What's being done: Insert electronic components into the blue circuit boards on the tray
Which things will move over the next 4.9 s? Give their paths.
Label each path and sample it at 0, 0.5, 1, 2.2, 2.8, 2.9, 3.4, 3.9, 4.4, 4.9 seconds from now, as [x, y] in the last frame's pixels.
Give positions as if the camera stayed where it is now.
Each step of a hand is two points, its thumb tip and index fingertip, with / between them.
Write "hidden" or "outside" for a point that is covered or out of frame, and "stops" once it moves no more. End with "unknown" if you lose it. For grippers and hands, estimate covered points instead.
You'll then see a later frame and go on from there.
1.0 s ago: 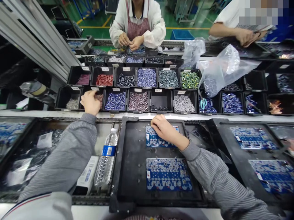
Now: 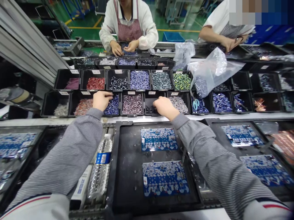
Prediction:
bunch of small blue capacitors: [112, 97] [111, 102] [147, 143] [153, 190] [142, 186] [142, 185] [152, 190] [154, 188] hidden hidden
left hand: [114, 98]/[114, 95] [112, 101]/[113, 98] [152, 142]/[154, 138] [158, 184]/[159, 185] [153, 192]/[155, 192] [152, 192]/[155, 192] [162, 196]/[164, 191] [166, 196]/[164, 194] [172, 190]/[173, 187] [169, 192]/[170, 188]
right hand: [157, 105]/[156, 108] [166, 121]/[163, 120] [171, 130]/[165, 128] [165, 197]/[160, 197] [160, 194]/[159, 200] [159, 194]/[159, 200] [174, 199]/[167, 200] [175, 196]/[165, 196] [189, 197]/[185, 198] [185, 192]/[182, 195]

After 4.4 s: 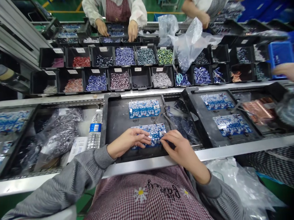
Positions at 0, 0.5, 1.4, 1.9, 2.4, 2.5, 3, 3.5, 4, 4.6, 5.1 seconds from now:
left hand: [149, 136]/[151, 137] [146, 138]/[149, 138] [135, 124]/[136, 126] [133, 121]/[134, 122] [136, 118]/[140, 119] [136, 118]/[139, 122] [135, 120]/[138, 119] [139, 115]/[140, 115] [130, 97]/[132, 94] [121, 78]/[122, 76] [136, 86]/[138, 83]
right hand: [163, 141]/[160, 143] [162, 141]/[160, 144] [138, 112]/[138, 116] [137, 113]/[137, 116] [144, 112]/[143, 115] [145, 111]/[145, 114] [145, 111]/[145, 114] [146, 109]/[144, 110] [148, 109]/[145, 109] [159, 105]/[157, 106] [155, 110]/[154, 113]

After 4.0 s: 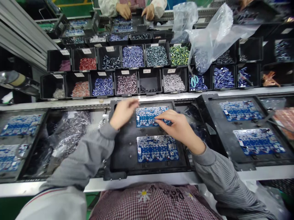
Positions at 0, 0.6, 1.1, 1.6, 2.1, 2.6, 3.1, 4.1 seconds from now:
left hand: [138, 105]/[141, 101] [129, 81]/[130, 79] [146, 93]/[148, 90] [159, 113]/[163, 112] [158, 108]/[159, 109] [158, 111]/[158, 111] [161, 120]/[165, 119] [163, 145]/[164, 143]
right hand: [158, 122]/[154, 121] [171, 116]/[168, 117] [166, 120]/[164, 123] [164, 121]/[162, 123] [165, 106]/[163, 107] [166, 107]/[163, 109] [170, 121]/[166, 122] [169, 140]/[165, 140]

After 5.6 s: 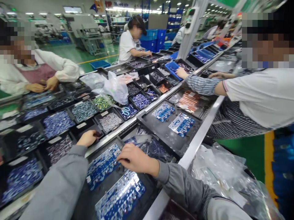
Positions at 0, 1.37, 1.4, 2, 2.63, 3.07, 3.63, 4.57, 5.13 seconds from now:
left hand: [97, 138]/[99, 137] [122, 185]/[122, 188] [121, 185]/[122, 188] [121, 188]/[121, 189] [120, 185]/[122, 181] unknown
right hand: [120, 160]/[116, 162] [128, 180]/[127, 183] [128, 181]/[127, 183] [129, 179]/[127, 183] [129, 180]/[127, 179] [113, 152]/[111, 154] [113, 146]/[111, 149] [111, 150]/[111, 155] [111, 148]/[109, 151]

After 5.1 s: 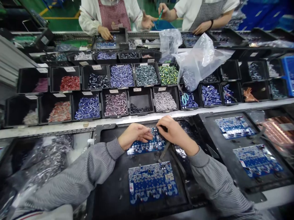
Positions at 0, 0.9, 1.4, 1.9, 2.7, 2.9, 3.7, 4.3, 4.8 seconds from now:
left hand: [152, 129]/[153, 133] [154, 132]/[154, 132] [119, 91]/[123, 87] [105, 75]/[104, 77] [166, 168]/[169, 168] [167, 171]/[169, 175] [171, 178]/[171, 181] [165, 186]/[169, 185] [137, 178]/[141, 177]
right hand: [160, 126]/[157, 129] [158, 130]/[153, 131] [171, 140]/[169, 140] [178, 159]/[174, 161] [175, 166]/[170, 167] [175, 169]/[171, 167] [181, 173]/[174, 172] [178, 179]/[171, 176] [141, 201]/[137, 205]

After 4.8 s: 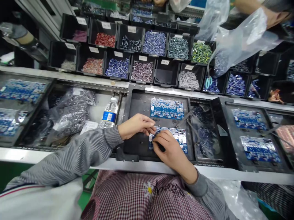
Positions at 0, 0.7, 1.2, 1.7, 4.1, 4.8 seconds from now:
black tray with two blue circuit boards: [158, 126] [158, 126] [158, 126] [158, 126] [196, 130] [270, 134]
black tray with two blue circuit boards: [10, 107] [10, 107] [10, 107] [10, 107] outside [109, 118]
left hand: [156, 125]/[158, 126] [154, 127]/[159, 128] [156, 121]/[159, 122] [153, 119]/[157, 121] [13, 131]/[22, 124] [139, 151]/[142, 131]
right hand: [155, 143]/[151, 145] [153, 144]/[148, 145] [156, 111]/[154, 113] [155, 109]/[154, 112] [145, 138]/[148, 141] [203, 129]/[201, 126]

